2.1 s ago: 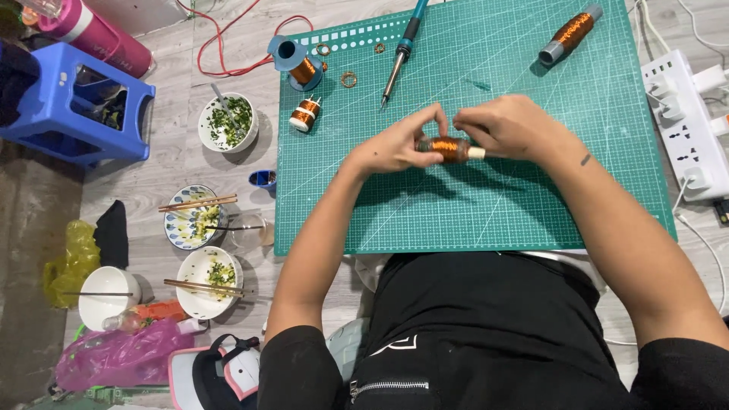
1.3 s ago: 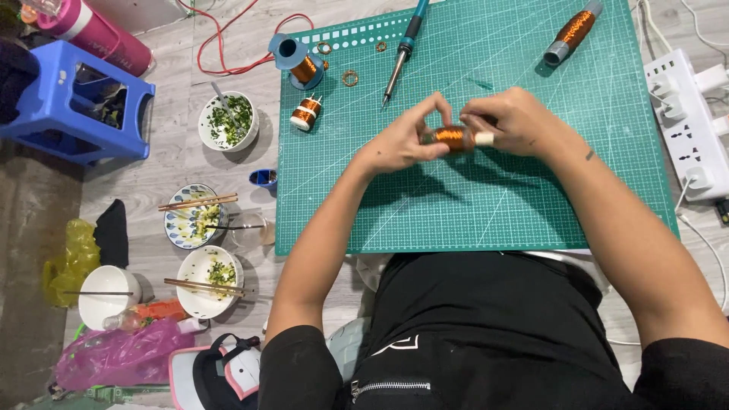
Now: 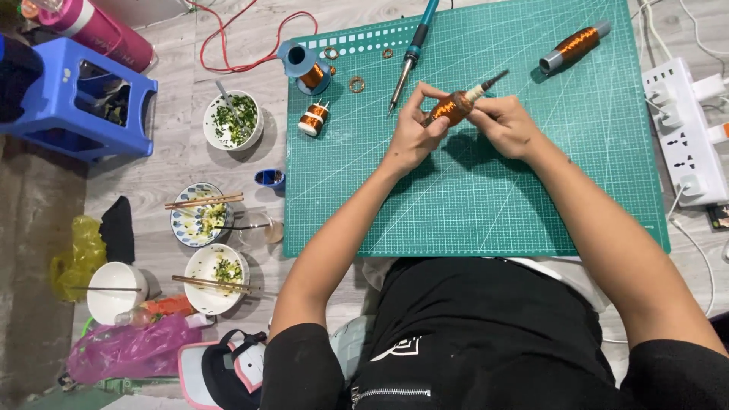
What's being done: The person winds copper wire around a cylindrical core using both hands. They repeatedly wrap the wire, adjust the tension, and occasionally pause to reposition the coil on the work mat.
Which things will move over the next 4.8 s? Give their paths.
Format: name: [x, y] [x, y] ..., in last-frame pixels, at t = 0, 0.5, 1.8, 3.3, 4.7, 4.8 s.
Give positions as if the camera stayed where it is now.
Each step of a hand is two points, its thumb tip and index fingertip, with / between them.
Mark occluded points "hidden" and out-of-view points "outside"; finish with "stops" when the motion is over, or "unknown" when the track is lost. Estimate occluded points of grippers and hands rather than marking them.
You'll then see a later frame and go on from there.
copper-wound motor armature: [451, 109] [454, 118] [458, 163] [424, 106] [429, 111] [434, 114]
gray tube spool of copper wire: [575, 48] [575, 48] [575, 48] [531, 6] [579, 28] [579, 28]
left hand: [451, 117]/[449, 95] [450, 124]/[453, 104] [453, 162]/[452, 151] [448, 124]/[436, 86] [452, 125]/[450, 100] [455, 127]/[453, 105]
right hand: [471, 110]/[490, 135] [474, 114]/[490, 139] [466, 141]/[465, 141] [563, 18]/[529, 5] [465, 127]/[450, 112] [462, 130]/[442, 111]

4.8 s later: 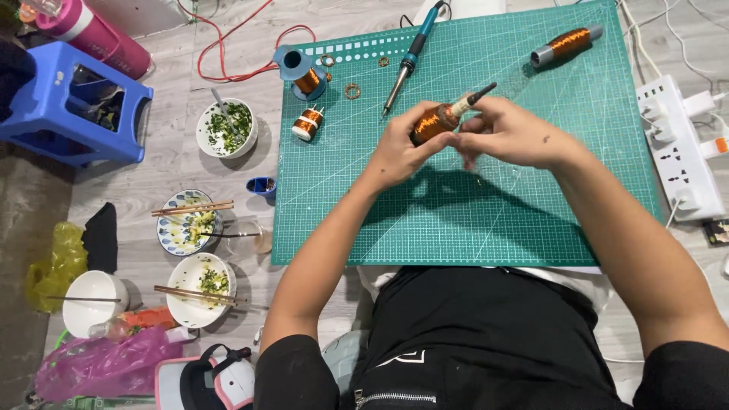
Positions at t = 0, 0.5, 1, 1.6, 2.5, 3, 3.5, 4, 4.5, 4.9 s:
copper-wound motor armature: [434, 124] [444, 127] [446, 135] [444, 141] [429, 124] [445, 158] [436, 146] [437, 143] [434, 127] [411, 109]
left hand: [454, 137]/[452, 116] [447, 151]/[460, 112] [449, 150]/[451, 134] [459, 150]/[449, 148] [422, 139]/[423, 139] [436, 170]/[430, 172] [453, 169]/[439, 164] [455, 166]/[441, 162] [457, 141]/[451, 123] [438, 115]/[428, 113]
right hand: [460, 140]/[441, 121] [467, 127]/[468, 129] [469, 128]/[488, 141] [470, 129]/[467, 129] [460, 150]/[453, 162] [468, 130]/[463, 138] [470, 129]/[496, 64] [474, 115]/[539, 40] [481, 108]/[559, 45] [566, 63]/[554, 41]

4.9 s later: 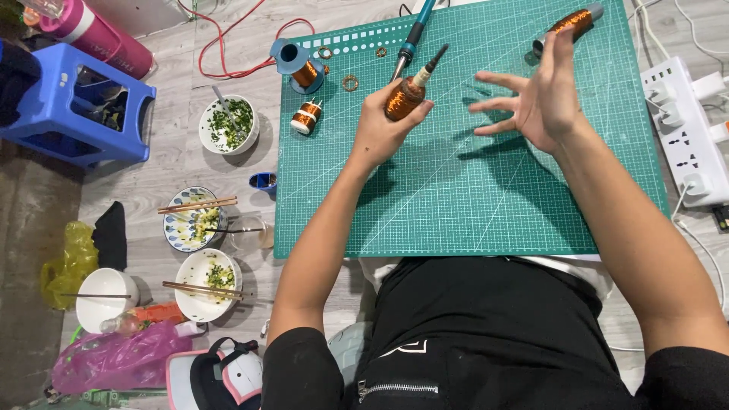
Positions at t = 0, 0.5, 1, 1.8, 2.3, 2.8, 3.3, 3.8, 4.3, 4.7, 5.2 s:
copper-wound motor armature: [404, 99] [427, 128] [459, 166] [428, 128] [400, 97] [433, 116] [443, 117] [444, 111] [467, 96] stops
left hand: [432, 104]/[422, 103] [457, 142]/[434, 143] [468, 189]/[445, 175] [444, 132]/[419, 145] [387, 79]/[418, 98] [440, 108]/[450, 111] [451, 121]/[459, 101] [436, 101]/[449, 75] [381, 108]/[404, 110] [374, 93]/[395, 100] [390, 76]/[411, 83]
right hand: [563, 45]/[552, 23] [468, 135]/[455, 114] [483, 121]/[508, 134] [466, 164]/[458, 165] [483, 115]/[481, 115] [454, 134]/[449, 124] [465, 114]/[458, 105] [463, 112]/[436, 109] [483, 90]/[443, 97] [480, 89]/[459, 108] [478, 92]/[445, 108]

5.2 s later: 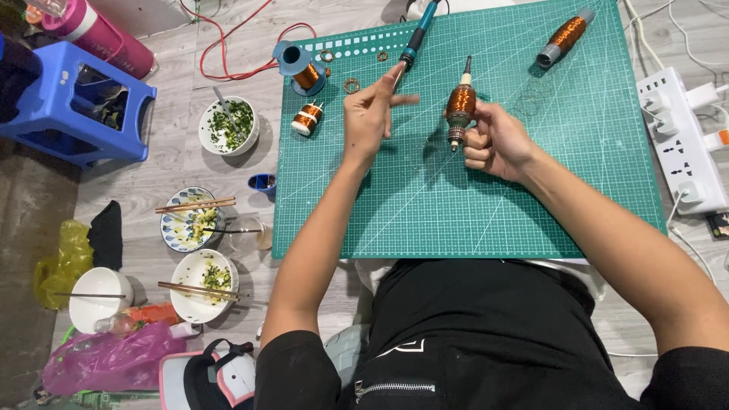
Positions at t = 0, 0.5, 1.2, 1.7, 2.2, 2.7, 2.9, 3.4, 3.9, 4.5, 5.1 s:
copper-wound motor armature: [461, 105] [461, 106] [454, 132] [474, 145] [450, 91] [467, 151] [454, 108] [464, 151] [465, 106] [493, 94] [487, 102]
left hand: [391, 81]/[411, 88] [385, 87]/[378, 52] [422, 104]/[455, 73] [450, 133]/[442, 125] [425, 109]/[419, 111] [446, 142]/[436, 134] [428, 117]/[425, 112] [441, 140]/[430, 134] [440, 125]/[439, 120] [431, 153]/[424, 70] [455, 138]/[448, 77]
right hand: [477, 99]/[444, 113] [477, 100]/[445, 115] [468, 125]/[464, 145] [486, 123]/[469, 160] [464, 137]/[475, 155] [483, 122]/[477, 128] [464, 143]/[457, 149] [485, 121]/[479, 129] [459, 127]/[476, 137] [488, 102]/[484, 107] [491, 106]/[502, 125]

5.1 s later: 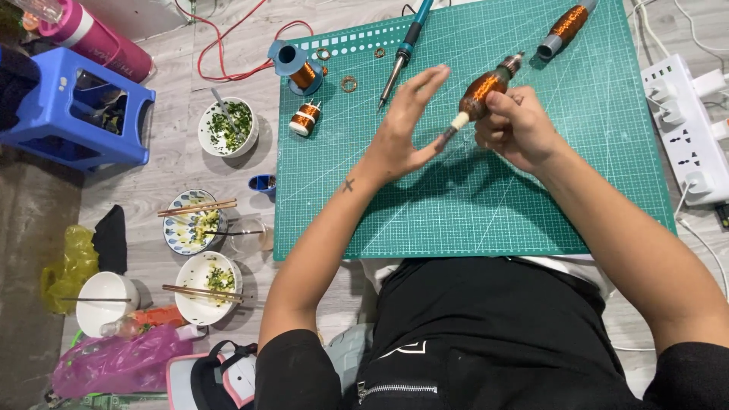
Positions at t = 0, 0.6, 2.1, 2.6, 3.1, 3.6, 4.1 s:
copper-wound motor armature: [483, 95] [461, 125] [422, 109] [387, 92] [366, 87] [384, 92] [392, 95]
left hand: [453, 132]/[442, 71] [472, 135]/[471, 99] [440, 118]/[442, 102] [396, 90]/[399, 85] [375, 82]/[380, 79] [395, 88]/[397, 82] [405, 95]/[407, 87]
right hand: [488, 99]/[500, 118] [476, 103]/[493, 149] [477, 138]/[459, 107] [482, 123]/[466, 105] [473, 138]/[453, 121] [454, 157]/[443, 130] [477, 107]/[472, 105]

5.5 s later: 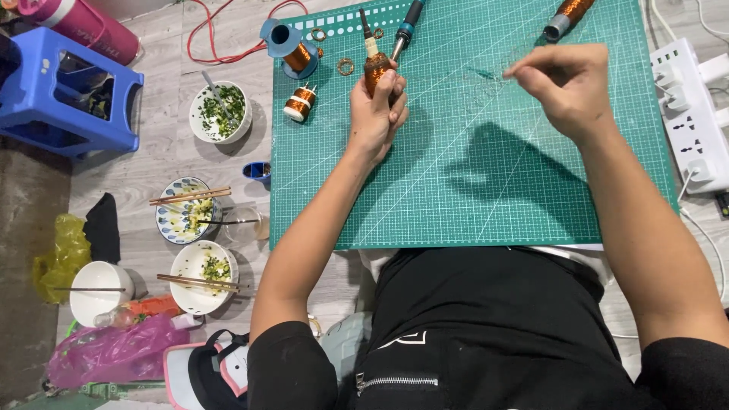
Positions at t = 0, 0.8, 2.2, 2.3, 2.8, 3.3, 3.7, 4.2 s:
copper-wound motor armature: [378, 74] [393, 78] [393, 78] [391, 77] [376, 71] [379, 73] [385, 74] [389, 77]
left hand: [395, 73]/[397, 66] [409, 79]/[411, 72] [408, 78]/[412, 72] [406, 76]/[411, 71] [390, 68]/[393, 63] [394, 70]/[396, 67] [399, 71]/[403, 69] [404, 76]/[407, 72]
right hand: [520, 76]/[512, 73] [500, 73]/[505, 71] [490, 106]/[491, 103] [492, 105]/[497, 106] [516, 78]/[505, 77] [518, 58]/[524, 17] [583, 38]/[569, 18] [588, 39]/[586, 49]

